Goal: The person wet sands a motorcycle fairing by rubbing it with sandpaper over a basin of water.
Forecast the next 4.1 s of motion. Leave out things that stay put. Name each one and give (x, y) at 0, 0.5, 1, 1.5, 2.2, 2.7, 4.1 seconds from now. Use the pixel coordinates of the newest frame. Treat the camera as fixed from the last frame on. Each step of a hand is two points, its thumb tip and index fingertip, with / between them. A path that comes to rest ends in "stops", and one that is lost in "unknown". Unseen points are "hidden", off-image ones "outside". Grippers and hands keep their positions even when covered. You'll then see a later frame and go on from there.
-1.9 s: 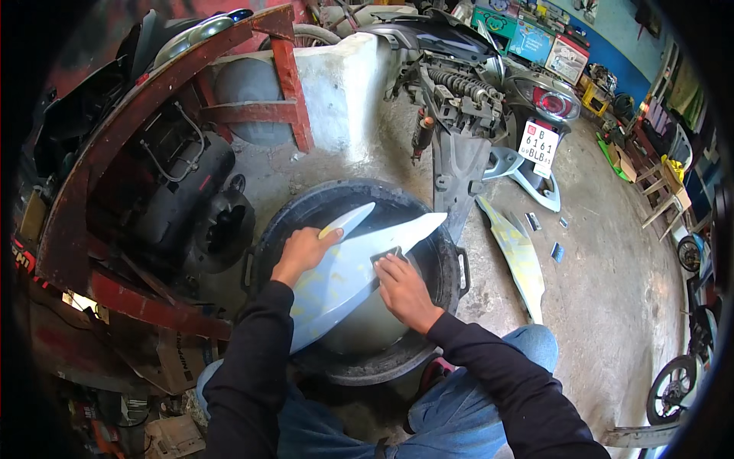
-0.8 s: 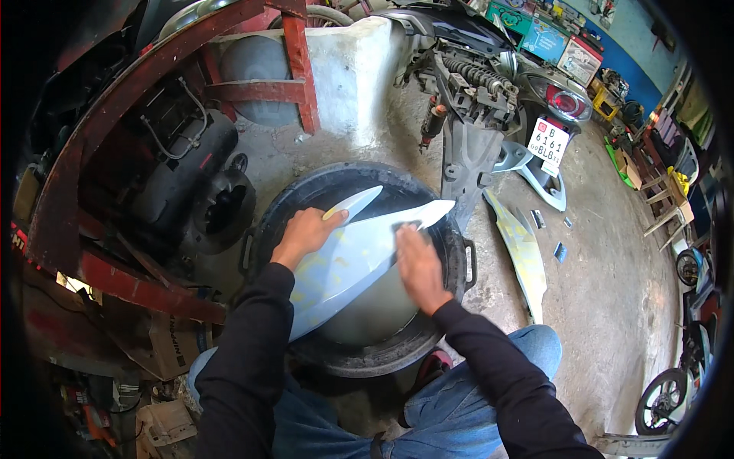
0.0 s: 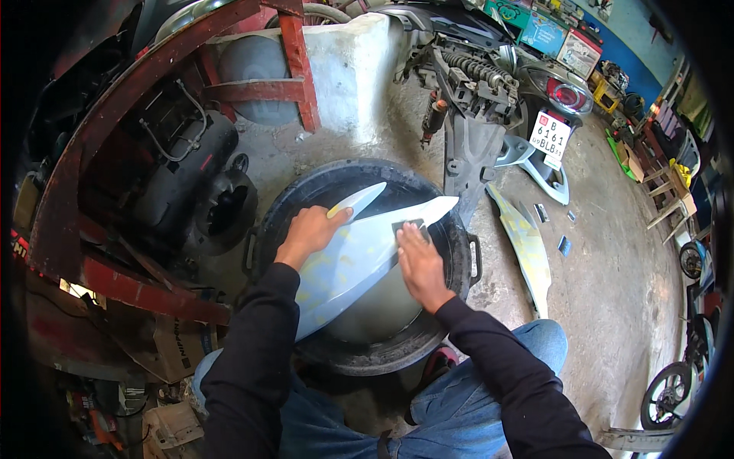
right hand: (402, 250)/(401, 229) (401, 252)/(399, 231) (407, 244)/(405, 223) (408, 245)/(406, 222) (406, 246)/(404, 223) (399, 258)/(391, 236) (398, 271)/(390, 227)

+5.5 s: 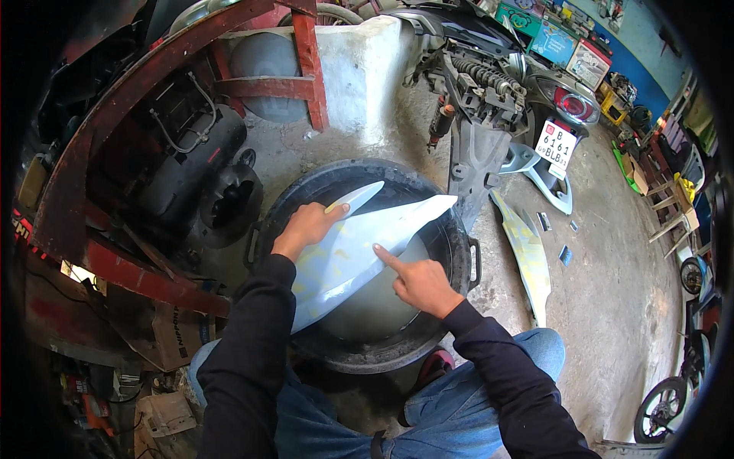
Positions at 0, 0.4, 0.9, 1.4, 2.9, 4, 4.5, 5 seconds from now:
left hand: (346, 204)/(323, 220) (345, 205)/(321, 222) (349, 207)/(325, 221) (349, 208)/(327, 219) (351, 207)/(327, 222) (349, 204)/(326, 219) (345, 208)/(323, 218) (378, 265)/(371, 206)
right hand: (397, 279)/(378, 241) (413, 233)/(410, 214) (395, 264)/(385, 244) (398, 265)/(392, 245) (403, 257)/(395, 240) (396, 256)/(391, 236) (407, 248)/(403, 224) (411, 244)/(404, 224)

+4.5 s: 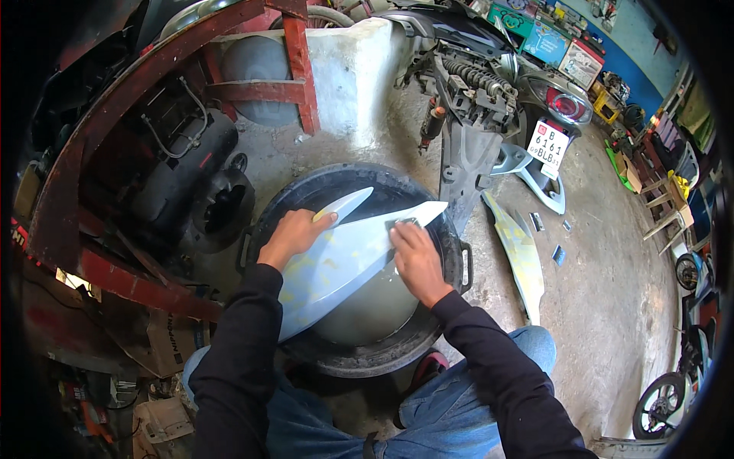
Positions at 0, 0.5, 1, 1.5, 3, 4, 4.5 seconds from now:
pale blue forked motorcycle fairing: (331, 259) (328, 255) (324, 249) (323, 250) (304, 254) stops
small dark sandpaper piece: (403, 228) (400, 229) (398, 224) (395, 225) (394, 275) (372, 235) (368, 233)
left hand: (334, 213)/(313, 224) (368, 269)/(361, 211) (359, 274)/(354, 209) (355, 278)/(348, 212) (339, 275)/(330, 214) (344, 278)/(331, 212) (346, 276)/(330, 210)
right hand: (398, 252)/(393, 228) (401, 248)/(394, 228) (401, 250)/(394, 227) (385, 250)/(384, 230) (391, 256)/(392, 260) (376, 263)/(362, 241) (370, 259)/(359, 238)

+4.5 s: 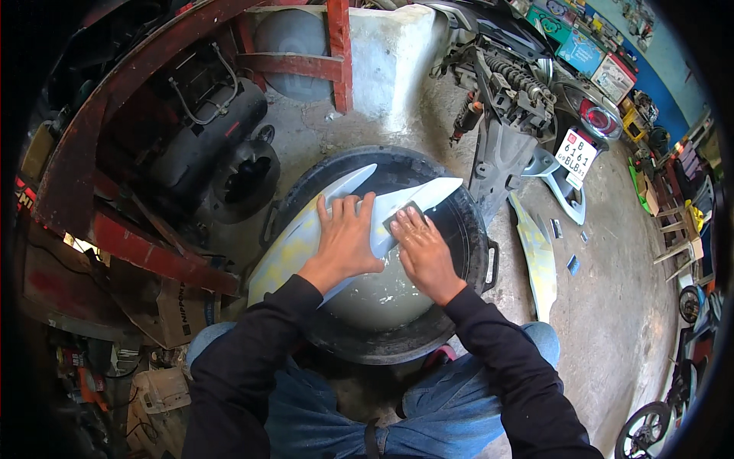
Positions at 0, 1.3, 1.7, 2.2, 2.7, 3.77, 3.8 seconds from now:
small dark sandpaper piece: (404, 219) (425, 201) (414, 210) (427, 207) (429, 206) (420, 214) (428, 207)
right hand: (403, 245)/(394, 222) (422, 227)/(417, 203) (412, 236)/(407, 213) (417, 234)/(415, 209) stops

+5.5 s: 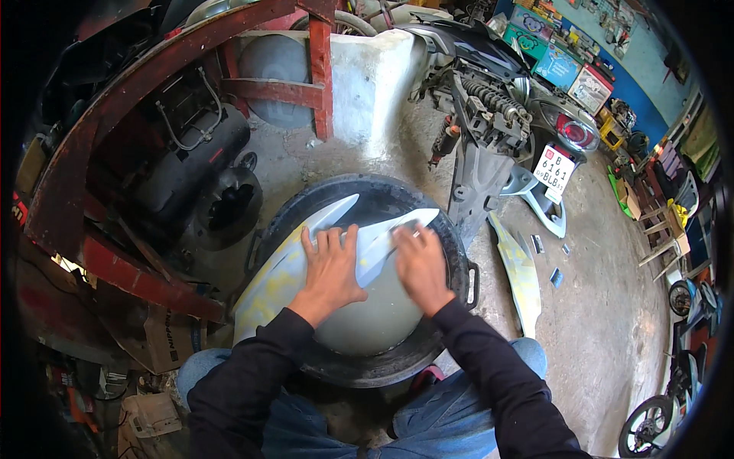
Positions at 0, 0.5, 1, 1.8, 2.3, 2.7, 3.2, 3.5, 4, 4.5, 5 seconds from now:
small dark sandpaper piece: (405, 232) (415, 226) (413, 230) (394, 238) (416, 228) (385, 238) (395, 241) (409, 231) (413, 231) stops
right hand: (400, 253)/(397, 230) (406, 248)/(403, 225) (403, 248)/(402, 228) (405, 241)/(403, 222) (418, 233)/(419, 211) (391, 261)/(376, 242) (394, 264)/(388, 241) (401, 256)/(398, 231) (403, 250)/(399, 227) (402, 252)/(400, 227) (404, 246)/(407, 223)

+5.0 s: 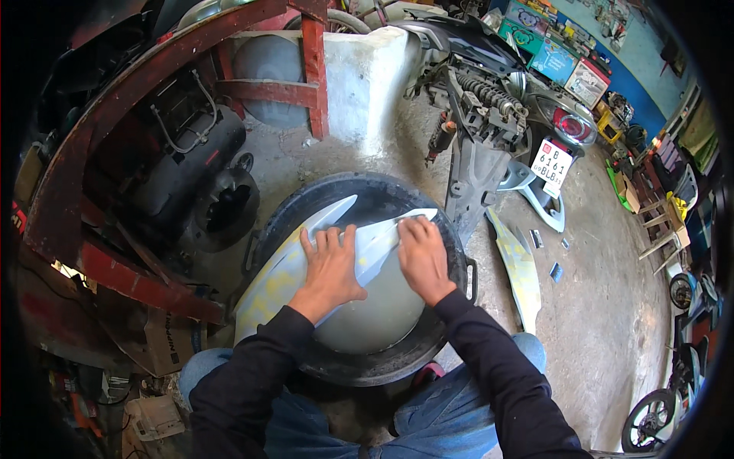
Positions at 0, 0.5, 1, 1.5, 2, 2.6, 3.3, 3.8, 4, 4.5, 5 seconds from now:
small dark sandpaper piece: (412, 225) (413, 222) (409, 223) (413, 221) (408, 224) (387, 244) (407, 222) (387, 243) (400, 238) (395, 233) (407, 230)
right hand: (400, 243)/(402, 220) (405, 239)/(403, 219) (398, 241)/(401, 219) (402, 238)/(404, 218) (400, 243)/(399, 222) (383, 267)/(376, 246) (401, 241)/(398, 221) (386, 262)/(380, 243) (392, 256)/(388, 239) (389, 258)/(383, 236) (401, 248)/(400, 226)

